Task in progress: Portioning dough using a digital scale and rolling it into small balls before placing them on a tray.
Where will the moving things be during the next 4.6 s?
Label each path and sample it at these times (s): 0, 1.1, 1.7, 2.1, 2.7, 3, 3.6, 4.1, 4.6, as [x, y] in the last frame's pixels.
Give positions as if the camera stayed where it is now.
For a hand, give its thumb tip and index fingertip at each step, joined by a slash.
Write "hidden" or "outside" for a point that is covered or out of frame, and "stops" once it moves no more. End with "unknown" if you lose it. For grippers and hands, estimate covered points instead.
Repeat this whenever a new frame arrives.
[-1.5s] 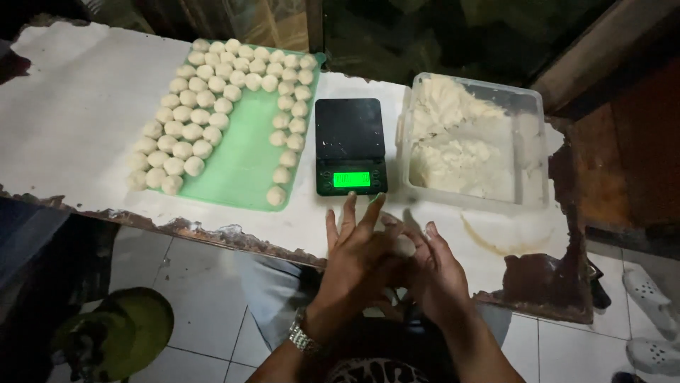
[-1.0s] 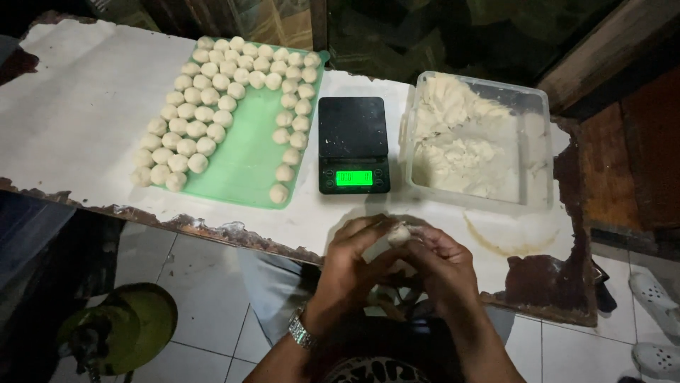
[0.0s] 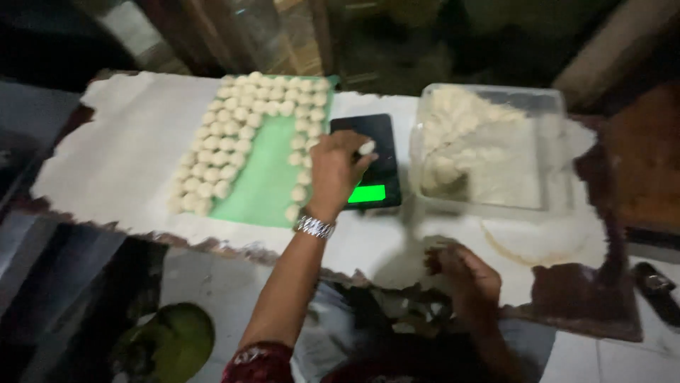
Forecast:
left hand: [379, 158]/[372, 140] [420, 265]/[421, 260] [425, 272]/[420, 264] [409, 262]/[419, 252] [425, 262]/[414, 264] [411, 249]/[409, 254] [412, 203]/[425, 206] [444, 172]/[457, 159] [388, 154]/[369, 128]
right hand: [447, 254]/[437, 251] [454, 256]/[455, 244] stops

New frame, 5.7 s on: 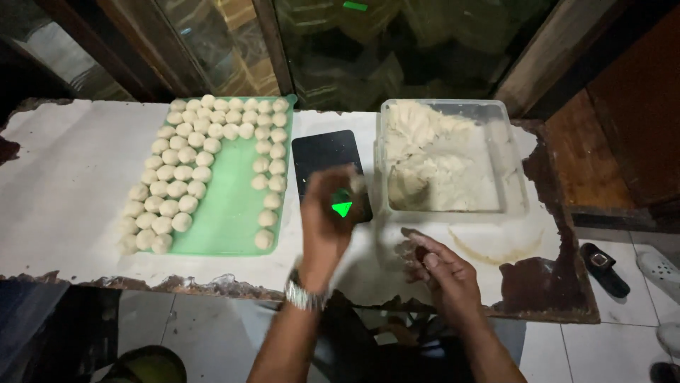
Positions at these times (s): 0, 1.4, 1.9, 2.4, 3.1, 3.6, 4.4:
small dough ball: [357, 184] hidden hidden hidden [387, 287] [377, 277] [271, 261]
left hand: [361, 195]/[351, 176] [369, 262]/[386, 240] [386, 289]/[388, 276] [369, 279]/[374, 251] [394, 292]/[392, 268] [381, 294]/[374, 265] [276, 269]/[274, 269]
right hand: [428, 256]/[414, 237] [363, 306]/[354, 248] [365, 306]/[352, 246] [385, 290]/[378, 269] [399, 268]/[377, 262] [392, 275]/[377, 258] [398, 266]/[395, 245]

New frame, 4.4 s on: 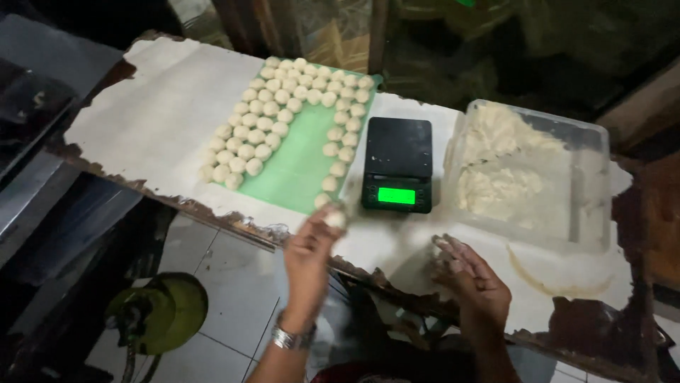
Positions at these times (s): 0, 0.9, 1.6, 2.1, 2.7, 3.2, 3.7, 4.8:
small dough ball: [336, 220] [247, 181] stops
small dough ball: hidden hidden hidden hidden [536, 177] [542, 174] [549, 172] [552, 195]
left hand: [337, 229]/[334, 229] [255, 183]/[237, 166] [271, 176]/[250, 166] [513, 239]/[520, 215] [532, 231]/[533, 223] [531, 233]/[534, 226] [530, 231]/[525, 229] [532, 209]/[540, 196]
right hand: [453, 262]/[453, 242] [454, 267]/[451, 250] [458, 275]/[458, 275] [563, 185]/[568, 159] [530, 189]/[530, 164] [535, 195]/[527, 154] [543, 182]/[554, 163] [549, 190]/[540, 176]

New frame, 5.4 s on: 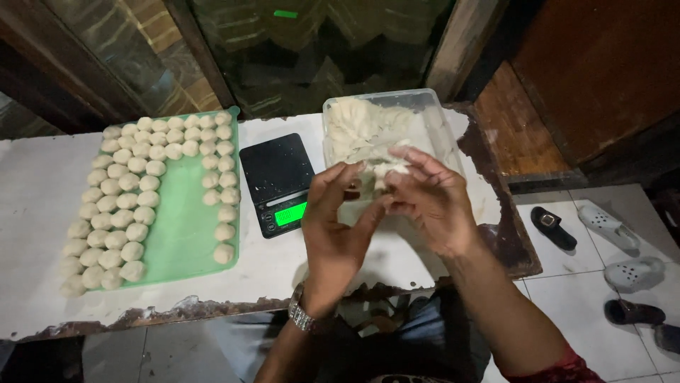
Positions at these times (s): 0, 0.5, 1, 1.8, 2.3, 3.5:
small dough ball: [389, 171] [369, 189] [394, 179] [346, 244] [354, 247] [336, 249]
left hand: [384, 196]/[362, 167] [362, 206]/[349, 188] [376, 198]/[381, 190] [348, 271]/[335, 248] [344, 263]/[341, 244] [345, 258]/[331, 226]
right hand: [389, 176]/[390, 153] [366, 191]/[365, 179] [392, 186]/[396, 171] [365, 254]/[355, 236] [363, 252]/[363, 235] [345, 249]/[350, 248]

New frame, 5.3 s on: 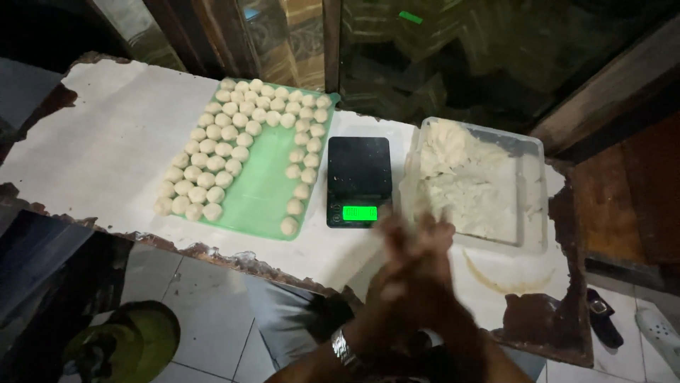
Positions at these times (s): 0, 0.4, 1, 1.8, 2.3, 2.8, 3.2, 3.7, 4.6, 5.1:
small dough ball: hidden [416, 280] [355, 161] [369, 172] stops
left hand: [398, 243]/[386, 237] [420, 296]/[418, 257] [375, 161]/[370, 148] [395, 238]/[397, 235] [434, 281]/[433, 265] [427, 276]/[428, 268] [427, 249]/[429, 249] [456, 188]/[460, 191] [471, 183]/[460, 188] [482, 193]/[491, 189]
right hand: [410, 255]/[419, 224] [433, 249]/[463, 207] [445, 276]/[438, 257] [462, 266]/[466, 258] [452, 273]/[461, 257] [454, 269]/[452, 257] [460, 271]/[453, 260] [464, 273]/[461, 261] [465, 213]/[475, 191] [489, 200]/[488, 194]

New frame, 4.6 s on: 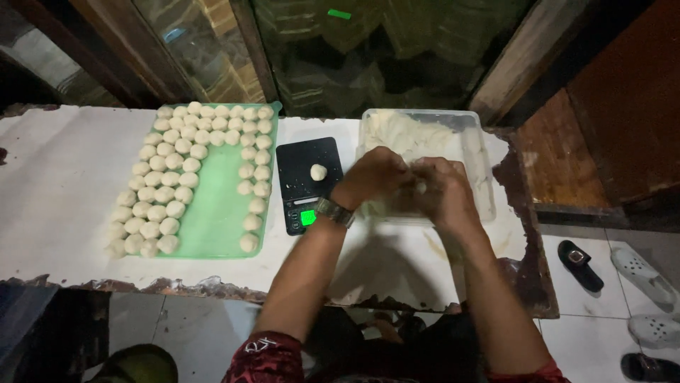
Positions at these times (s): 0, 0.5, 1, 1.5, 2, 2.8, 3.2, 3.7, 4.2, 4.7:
left hand: [410, 166]/[402, 172] [416, 174]/[424, 169] [426, 181]/[434, 175] [428, 182]/[433, 176] [430, 180]/[434, 177] [314, 170]/[319, 170] [306, 194]/[309, 159] [315, 222]/[316, 236] [387, 260]/[392, 251] [397, 196]/[394, 203]
right hand: [410, 196]/[415, 172] [425, 179]/[423, 174] [436, 182]/[436, 177] [436, 180]/[439, 175] [441, 173]/[439, 174] [445, 171]/[438, 168] [445, 174]/[436, 173] [442, 175]/[441, 170] [424, 184]/[425, 177] [409, 195]/[406, 183]

